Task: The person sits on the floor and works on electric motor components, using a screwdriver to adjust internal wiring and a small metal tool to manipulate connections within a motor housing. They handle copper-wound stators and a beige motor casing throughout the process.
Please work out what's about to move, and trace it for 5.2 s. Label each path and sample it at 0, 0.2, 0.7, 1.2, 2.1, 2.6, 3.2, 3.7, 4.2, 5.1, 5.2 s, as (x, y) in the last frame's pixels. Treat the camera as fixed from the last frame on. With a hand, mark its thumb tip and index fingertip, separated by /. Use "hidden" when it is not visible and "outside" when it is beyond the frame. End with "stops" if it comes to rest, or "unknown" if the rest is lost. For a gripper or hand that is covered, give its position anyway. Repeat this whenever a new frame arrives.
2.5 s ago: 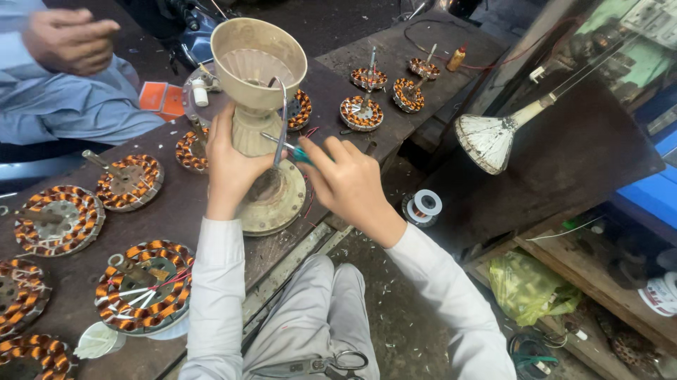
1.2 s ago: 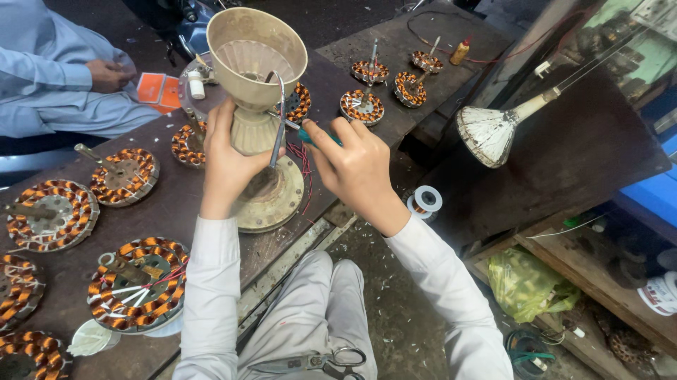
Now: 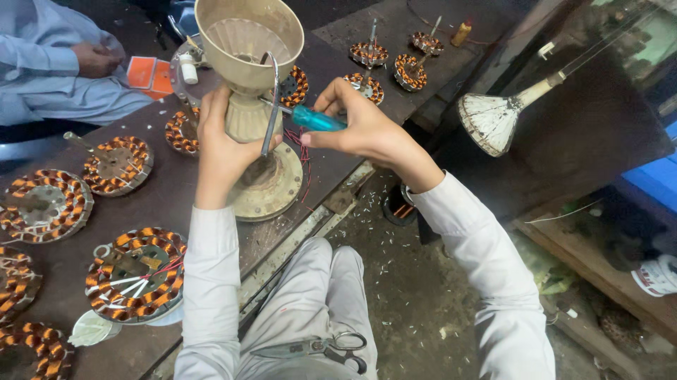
teal-handled screwdriver: (307, 116) (305, 115) (308, 119) (309, 120) (308, 119) (306, 117) (304, 116) (304, 116) (300, 116) (314, 122) (337, 122)
left hand: (280, 138)/(235, 80) (280, 139)/(234, 78) (279, 139)/(232, 80) (279, 139)/(232, 79) (280, 136)/(260, 109) (283, 136)/(247, 87) (280, 135)/(236, 82) (278, 137)/(235, 80) (277, 138)/(236, 78) (275, 134)/(216, 84) (265, 142)/(199, 106)
right hand: (304, 134)/(317, 109) (315, 136)/(321, 111) (318, 139)/(319, 112) (314, 138)/(317, 112) (315, 136)/(317, 111) (310, 126)/(316, 110) (302, 131)/(319, 113) (302, 131)/(316, 117) (301, 124)/(311, 132) (320, 128)/(319, 133) (336, 130)/(337, 134)

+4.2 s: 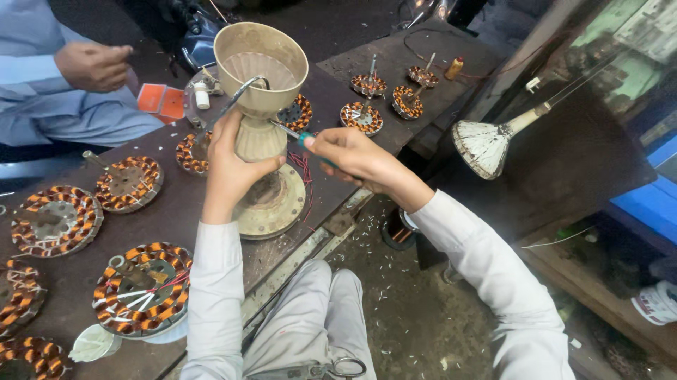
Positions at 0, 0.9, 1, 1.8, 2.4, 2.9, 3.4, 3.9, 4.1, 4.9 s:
teal-handled screwdriver: (305, 139) (318, 147) (339, 147) (312, 185) stops
beige fan motor housing with canopy: (261, 137) (257, 138) (255, 141) (258, 142) (261, 145) (267, 144) (272, 144) (284, 145) (282, 149) (255, 177)
left hand: (281, 160)/(246, 105) (280, 156)/(227, 110) (270, 163)/(210, 129) (281, 206)/(266, 186) (282, 214)/(239, 188) (281, 216)/(245, 188) (291, 212)/(248, 191) (292, 216)/(234, 191) (284, 213)/(250, 188) (227, 191)/(229, 192)
right hand: (305, 147)/(314, 155) (323, 151)/(322, 156) (338, 154)/(338, 157) (275, 181)/(276, 167) (265, 177)/(256, 159) (265, 176)/(264, 165) (265, 179)/(252, 157) (263, 166)/(274, 149) (272, 175)/(274, 158) (275, 174)/(278, 162)

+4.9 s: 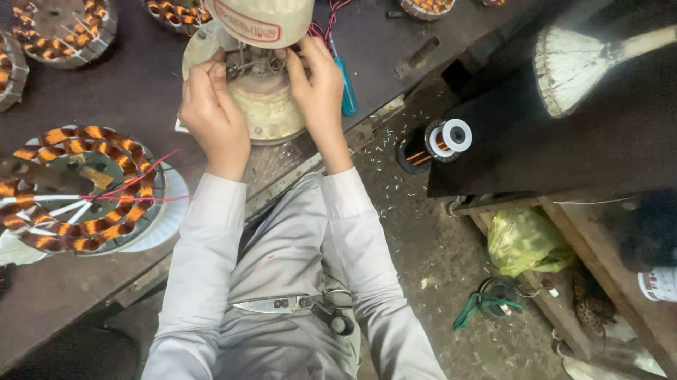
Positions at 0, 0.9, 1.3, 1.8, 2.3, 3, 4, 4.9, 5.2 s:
beige fan motor housing with canopy: (258, 51) (259, 49) (259, 41) (257, 39) (261, 40) (260, 38) (261, 45) (261, 47) (265, 71)
left hand: (216, 65)/(221, 66) (220, 73)/(218, 86) (189, 42)/(202, 66) (195, 33)/(199, 53) (225, 48)/(219, 46) (219, 50)/(203, 36) (267, 84)/(225, 31) (264, 82)/(227, 46) (264, 70)/(202, 28)
right hand: (287, 53)/(292, 35) (287, 71)/(294, 67) (272, 80)/(286, 60) (283, 55)/(287, 52) (287, 56)/(294, 51) (288, 59)/(294, 54) (288, 63)/(292, 60) (287, 69)/(296, 61) (328, 232)/(334, 222)

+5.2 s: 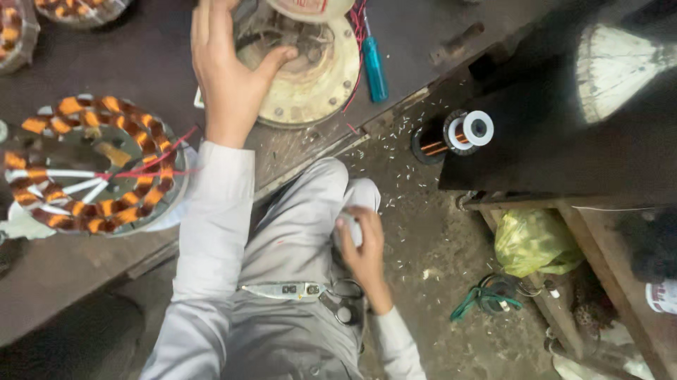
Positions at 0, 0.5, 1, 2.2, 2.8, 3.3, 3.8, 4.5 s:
beige fan motor housing with canopy: (296, 47) (308, 18) outside outside outside outside outside (292, 62)
thin black-handled screwdriver: hidden hidden hidden hidden hidden hidden (368, 125) (320, 101)
copper-wound stator with red leads and white sleeves: (91, 164) (91, 164) (91, 164) (170, 168) (144, 161) (119, 155) stops
left hand: (290, 46)/outside (257, 208)/(258, 198) (257, 201)/(255, 182) (193, 225)/(164, 197) (381, 144)/(387, 134) (389, 66)/(390, 49) (334, 176)/(335, 157) (297, 54)/(275, 25)
right hand: (341, 221)/(347, 211) (319, 302)/(330, 286) (361, 281)/(357, 286) (241, 167)/(246, 127) (298, 301)/(301, 279) (358, 248)/(367, 237) (352, 140)/(357, 117) (322, 110)/(322, 95)

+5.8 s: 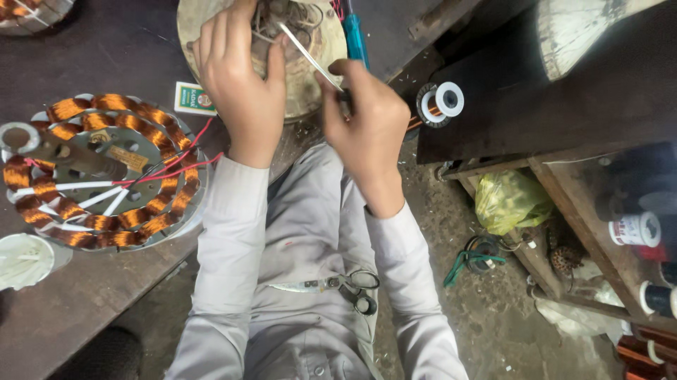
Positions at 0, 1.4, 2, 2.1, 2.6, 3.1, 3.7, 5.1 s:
beige fan motor housing with canopy: (275, 40) (280, 16) (278, 15) (278, 15) (275, 19) (275, 28) (275, 43) (272, 44)
thin black-handled screwdriver: (329, 78) (348, 26) (304, 92) (305, 90) (303, 90) (297, 87) (298, 86) (293, 77)
left hand: (280, 42)/outside (279, 42)/outside (266, 47)/(246, 6) (266, 46)/(246, 5) (270, 47)/(248, 5) (265, 45)/(245, 5) (263, 44)/(237, 13) (263, 41)/(239, 10)
right hand: (323, 77)/(335, 66) (335, 24)/(338, 18) (307, 97)/(306, 80) (308, 93)/(306, 76) (307, 95)/(306, 80) (300, 94)/(295, 82) (301, 93)/(296, 80) (300, 101)/(293, 58)

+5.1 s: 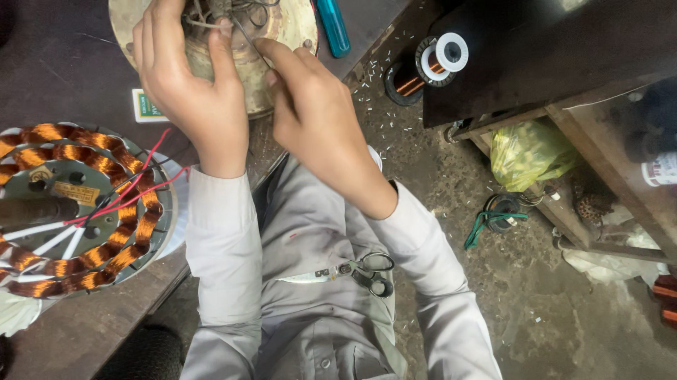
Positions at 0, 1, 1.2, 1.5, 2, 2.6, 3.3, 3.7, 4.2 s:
beige fan motor housing with canopy: (222, 30) (217, 16) (217, 11) (216, 7) outside (216, 0) stops
thin black-handled screwdriver: (263, 61) (260, 59) (262, 53) (259, 52) (255, 50) (250, 48) (242, 42) (255, 41) (273, 52)
right hand: (276, 87)/(258, 40) (274, 101)/(259, 37) (269, 101)/(255, 41) (269, 91)/(251, 25) (257, 79)/(251, 32) (257, 67)/(245, 27) (256, 82)/(238, 11) (271, 96)/(274, 42) (279, 99)/(266, 62)

